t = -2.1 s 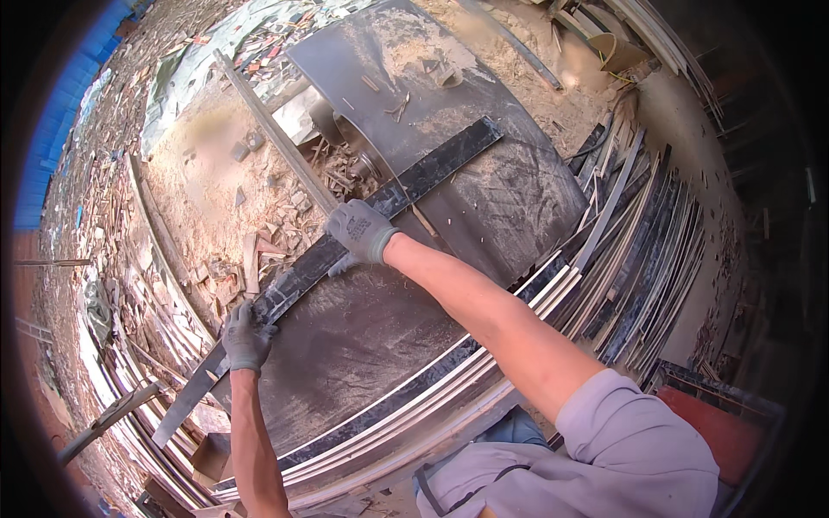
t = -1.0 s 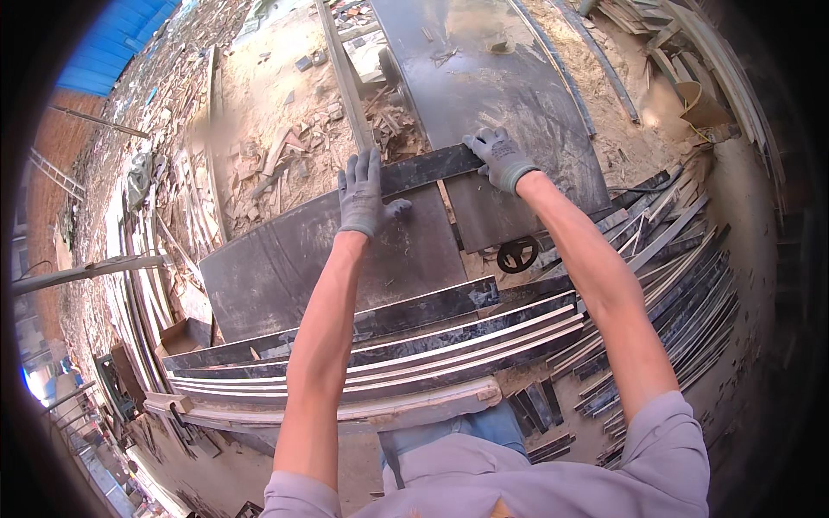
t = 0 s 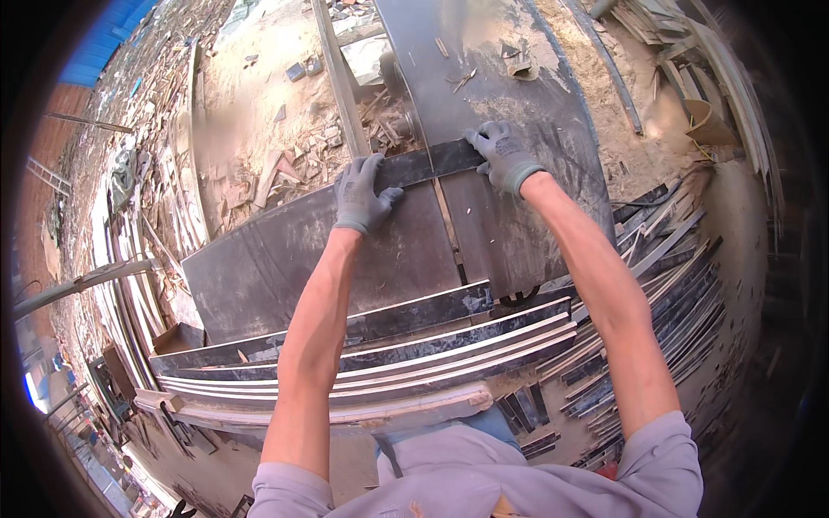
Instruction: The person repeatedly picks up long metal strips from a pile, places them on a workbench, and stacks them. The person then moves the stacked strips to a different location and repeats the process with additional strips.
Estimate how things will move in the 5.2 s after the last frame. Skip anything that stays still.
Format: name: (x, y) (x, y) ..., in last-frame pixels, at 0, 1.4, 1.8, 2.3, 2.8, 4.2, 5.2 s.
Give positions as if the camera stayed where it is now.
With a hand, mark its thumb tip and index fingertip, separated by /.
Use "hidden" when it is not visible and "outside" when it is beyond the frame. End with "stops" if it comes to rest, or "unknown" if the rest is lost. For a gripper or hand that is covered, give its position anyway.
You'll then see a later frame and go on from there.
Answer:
long black plywood strip: (352, 330) (352, 330) (292, 302) (306, 309) (243, 316) (407, 418) (399, 411)
stack of black plywood strips: (376, 365) (359, 364) (250, 393) (250, 393) (250, 393) (250, 393) (374, 361)
left hand: (397, 190)/(380, 157) (361, 406)/(339, 383) (312, 372)/(284, 347) (260, 332)/(272, 335) (198, 359)/(197, 339) (366, 437)/(370, 426) (346, 387)/(332, 362)
right hand: (485, 167)/(468, 134) (583, 307)/(591, 293) (497, 289)/(492, 249) (497, 331)/(496, 301) (510, 376)/(497, 358) (563, 395)/(552, 381) (564, 277)/(560, 274)

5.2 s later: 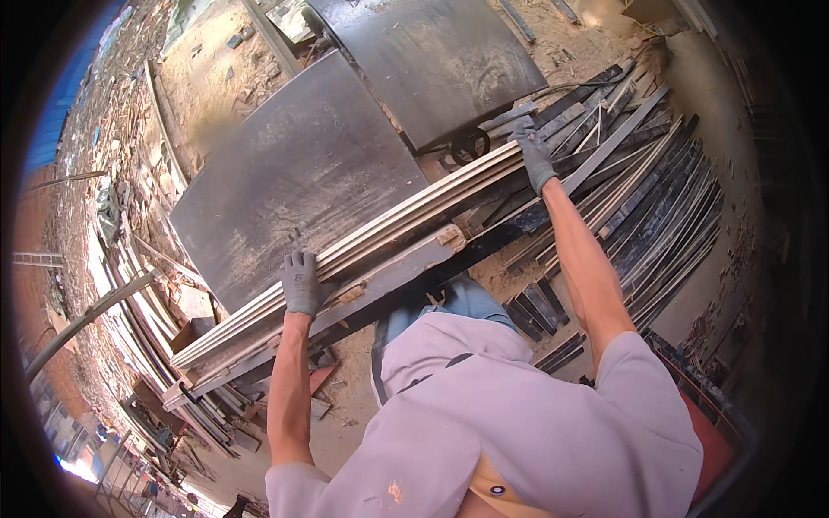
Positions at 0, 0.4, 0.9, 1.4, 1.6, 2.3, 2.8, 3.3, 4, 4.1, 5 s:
stack of black plywood strips: (352, 249) (347, 268) (328, 255) (318, 260) (315, 259) (314, 262) (305, 275) (304, 267) (293, 245) (293, 243) (288, 231)
left hand: (333, 286)/(314, 260) (315, 294)/(304, 278) (327, 271)/(309, 240) (320, 268)/(306, 233) (326, 266)/(304, 227) (335, 263)/(320, 236) (338, 262)/(331, 237) (339, 253)/(330, 232) (330, 241)/(322, 224) (330, 240)/(321, 222) (327, 233)/(319, 217)
right hand: (512, 128)/(512, 131) (506, 146)/(505, 141) (430, 166)/(442, 144) (415, 174)/(408, 158) (413, 169)/(397, 156) (369, 216)/(359, 186) (396, 223)/(386, 206) (393, 219)/(380, 194) (387, 209)/(378, 190) (386, 209)/(378, 187) (385, 209)/(379, 183)

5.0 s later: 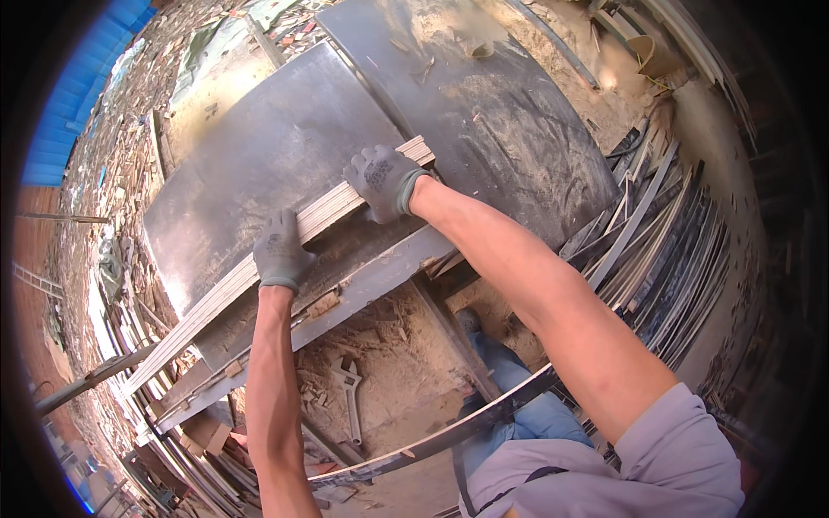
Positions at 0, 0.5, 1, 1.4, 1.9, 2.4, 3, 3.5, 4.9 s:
stack of black plywood strips: (266, 256) (267, 256) (263, 254) (259, 251) (268, 324) (303, 411) (238, 483) (477, 479) (319, 424)
dark metal sliding saw table: (278, 175) (278, 174) (272, 171) (268, 171) (279, 212) (331, 293) stops
left hand: (304, 247)/(293, 223) (301, 244)/(289, 220) (297, 240)/(286, 215) (294, 235)/(280, 210) (330, 296)/(306, 271) (294, 441)/(311, 397) outside outside (307, 464)/(273, 431)
right hand: (368, 209)/(359, 176) (366, 209)/(357, 173) (362, 206)/(351, 166) (355, 198)/(346, 166) (388, 250)/(368, 224) (596, 348)/(606, 303) (521, 480)/(520, 448) unknown

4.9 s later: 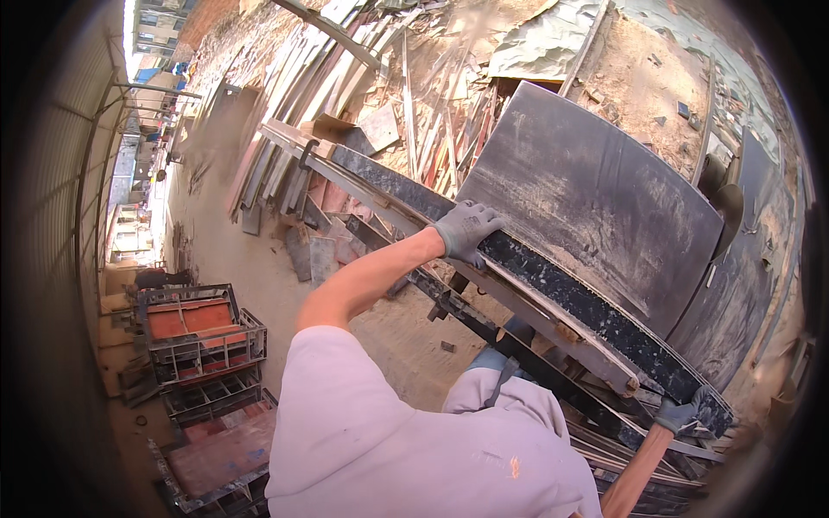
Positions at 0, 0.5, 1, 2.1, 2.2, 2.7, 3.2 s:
stack of black plywood strips: (512, 256) (560, 290) (582, 316) (487, 268) (491, 269) (574, 320) (574, 323)
left hand: (481, 262)/(502, 223) (483, 258)/(506, 225) (499, 272)/(522, 253) (524, 278)/(529, 264) (526, 279)/(529, 266) (519, 267)/(523, 259) (517, 264)/(521, 256)
right hand: (705, 385)/(699, 374) (691, 371)/(679, 361) (664, 415)/(702, 386) (664, 407)/(679, 383) (664, 410)/(678, 387) (661, 405)/(672, 385) (694, 396)/(691, 398)

